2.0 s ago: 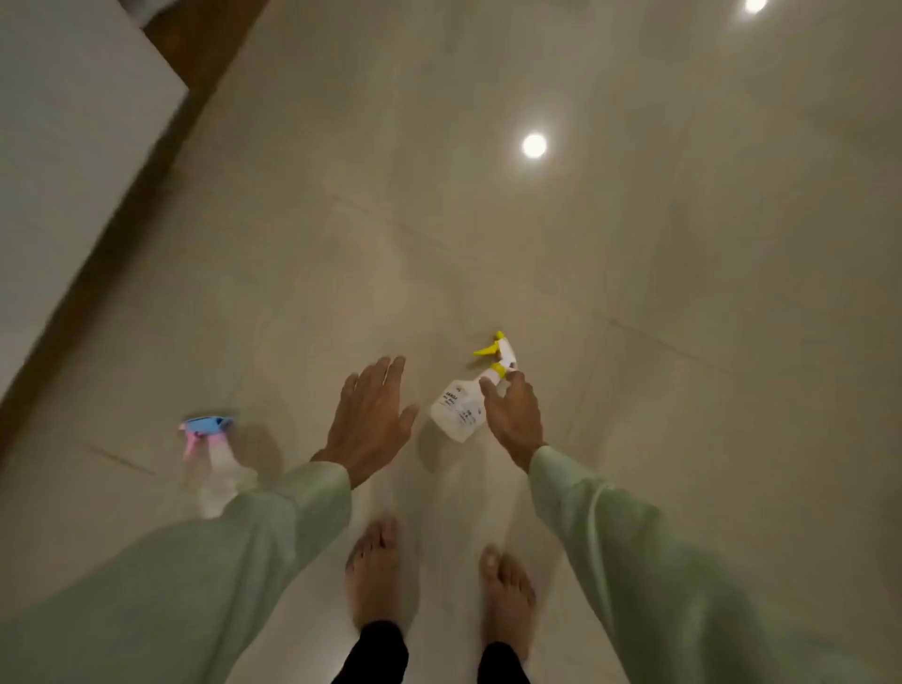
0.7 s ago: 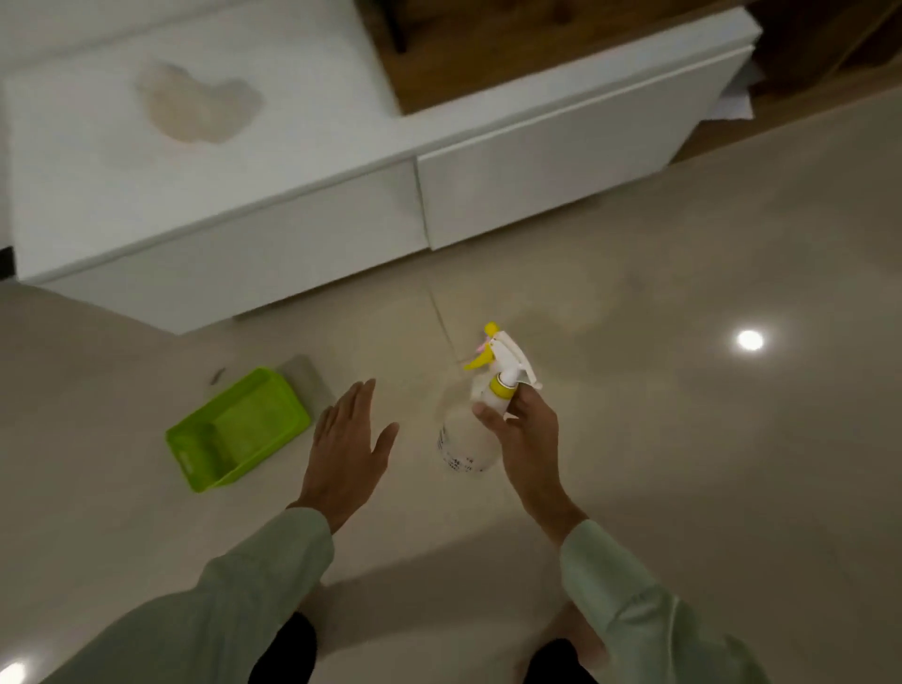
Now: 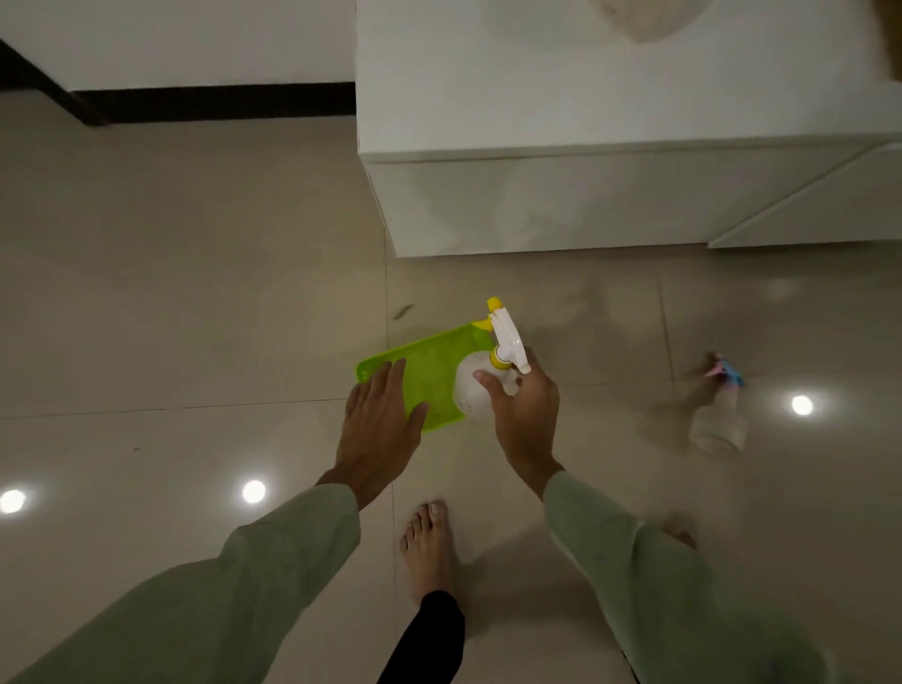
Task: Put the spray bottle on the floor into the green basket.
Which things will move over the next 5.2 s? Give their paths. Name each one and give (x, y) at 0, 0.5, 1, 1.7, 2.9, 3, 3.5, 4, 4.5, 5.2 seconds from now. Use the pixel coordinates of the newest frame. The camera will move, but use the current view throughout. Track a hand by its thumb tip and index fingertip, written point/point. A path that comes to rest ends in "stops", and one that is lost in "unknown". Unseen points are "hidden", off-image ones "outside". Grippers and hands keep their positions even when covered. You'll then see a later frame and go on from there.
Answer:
spray bottle with yellow and white trigger: (489, 367) (454, 346) stops
spray bottle with blue and pink trigger: (720, 413) (720, 413) (720, 413) (720, 413) (626, 382) (565, 381) (389, 372) (393, 377) stops
left hand: (423, 402)/(399, 360) (422, 372)/(404, 340) (432, 368)/(414, 331) (737, 409)/(717, 366) (558, 403)/(529, 361) (494, 409)/(465, 367) (351, 400)/(328, 367) (350, 395)/(329, 369) (350, 341)/(318, 296) outside
right hand: (477, 370)/(499, 357) (441, 354)/(457, 347) (473, 377)/(501, 338) (768, 406)/(801, 409) (636, 389)/(632, 364) (572, 393)/(577, 361) (386, 381)/(392, 362) (391, 393)/(397, 362) (429, 331)/(433, 278) outside

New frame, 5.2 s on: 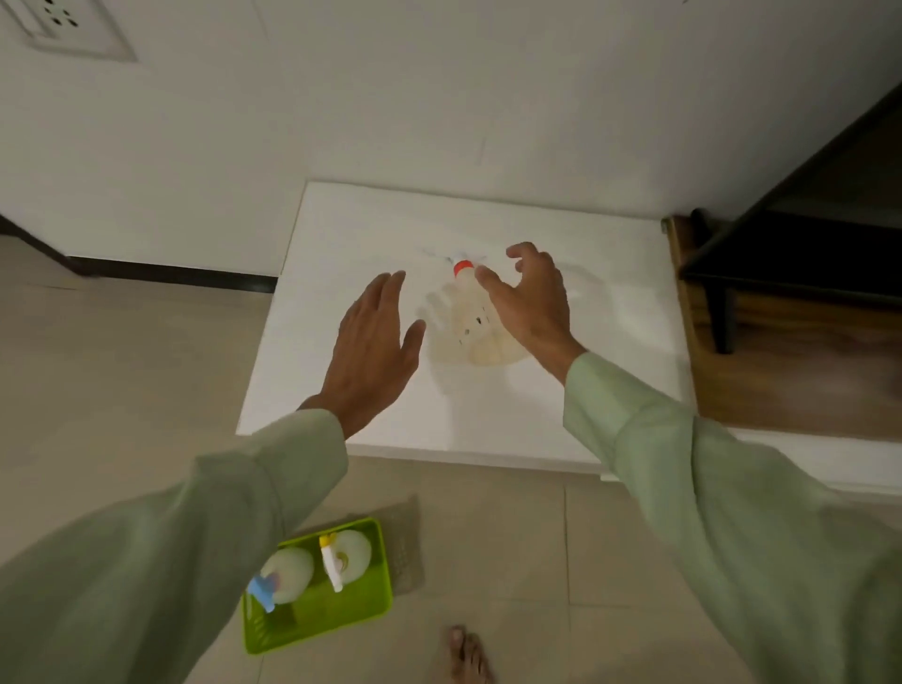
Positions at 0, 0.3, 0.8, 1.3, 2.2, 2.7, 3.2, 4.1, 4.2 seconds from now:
spray bottle with white trigger and red collar: (479, 310) (478, 317) (387, 406) (292, 629) (314, 602) stops
left hand: (417, 322)/(396, 274) (429, 308)/(408, 265) (290, 432)/(272, 385) (186, 658)/(181, 602) (240, 621)/(235, 588) (230, 631)/(218, 590) (260, 583)/(246, 572) stops
right hand: (478, 269)/(502, 258) (456, 285)/(472, 295) (366, 391)/(375, 380) (262, 640)/(279, 622) (300, 618)/(312, 602) (294, 651)/(327, 595) (324, 569)/(346, 549) (318, 569)/(351, 551) (297, 593)/(326, 576)

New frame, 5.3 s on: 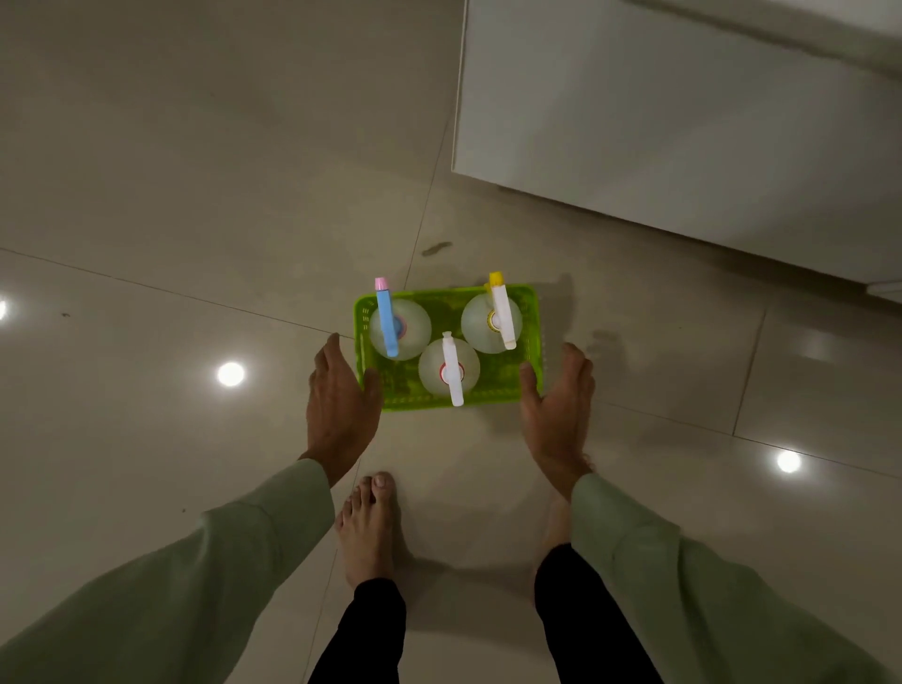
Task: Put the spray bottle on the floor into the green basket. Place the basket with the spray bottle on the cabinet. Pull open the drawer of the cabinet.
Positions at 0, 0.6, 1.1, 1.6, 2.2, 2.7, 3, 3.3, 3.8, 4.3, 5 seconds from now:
green plastic basket: (448, 347) (459, 349) (737, 187) outside outside stops
white cabinet drawer: (676, 134) (676, 134) (676, 134) (676, 134) (676, 134) (676, 134) (676, 134) (676, 178) (853, 211) (901, 239) (845, 331)
left hand: (372, 370)/(335, 336) (356, 369)/(356, 348) (430, 142)/(477, 71) outside outside (682, 180)/(674, 200) (548, 209)/(557, 227) (542, 174)/(579, 180) (681, 282)/(701, 263) (736, 345)/(730, 284) (660, 515)/(682, 446)
right hand: (526, 370)/(561, 352) (568, 372)/(558, 354) outside outside outside (826, 268)/(763, 272) (715, 244)/(659, 240) (737, 231)/(675, 216) (808, 298)/(792, 288) (885, 364)/(853, 325) (774, 521)/(767, 464)

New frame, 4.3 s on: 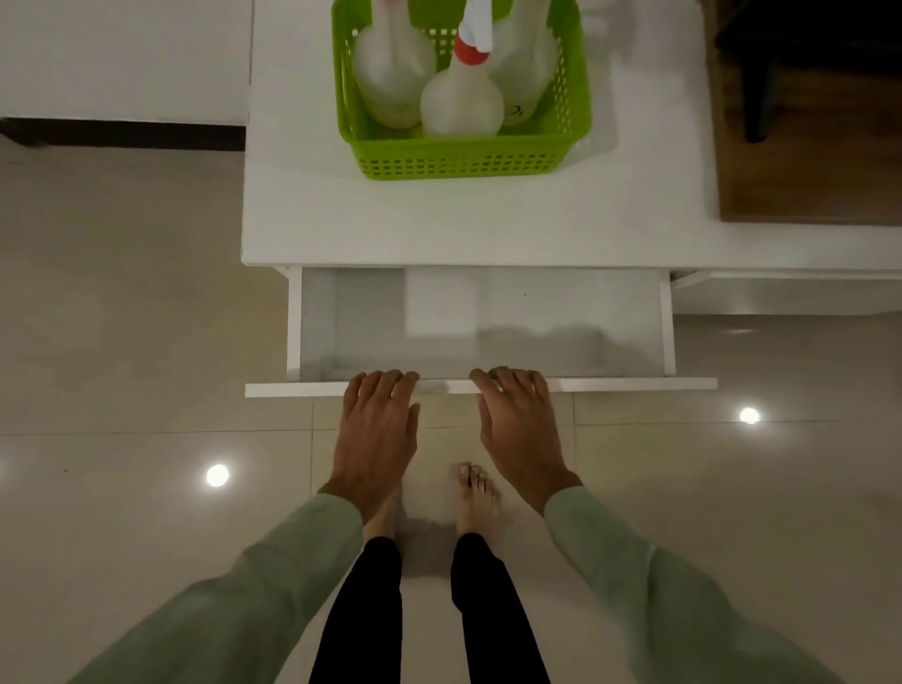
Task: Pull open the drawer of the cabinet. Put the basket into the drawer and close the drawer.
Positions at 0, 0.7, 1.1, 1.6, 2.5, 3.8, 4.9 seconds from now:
green plastic basket: (461, 87) (461, 87) (461, 87) (459, 106) (472, 328) (462, 380) (472, 322)
white cabinet drawer: (481, 338) (484, 381) (486, 392) (486, 392) (486, 392) (486, 392) (487, 358)
left hand: (412, 409)/(410, 379) (405, 497)/(414, 459) (410, 276)/(400, 253) (362, 94)/(336, 65) (351, 341)/(348, 305) (397, 394)/(387, 376) (428, 411)/(436, 350)
right hand: (492, 396)/(482, 379) (479, 484)/(472, 455) (503, 277)/(513, 253) (570, 91)/(592, 51) (609, 345)/(602, 298) (540, 384)/(542, 377) (524, 413)/(520, 357)

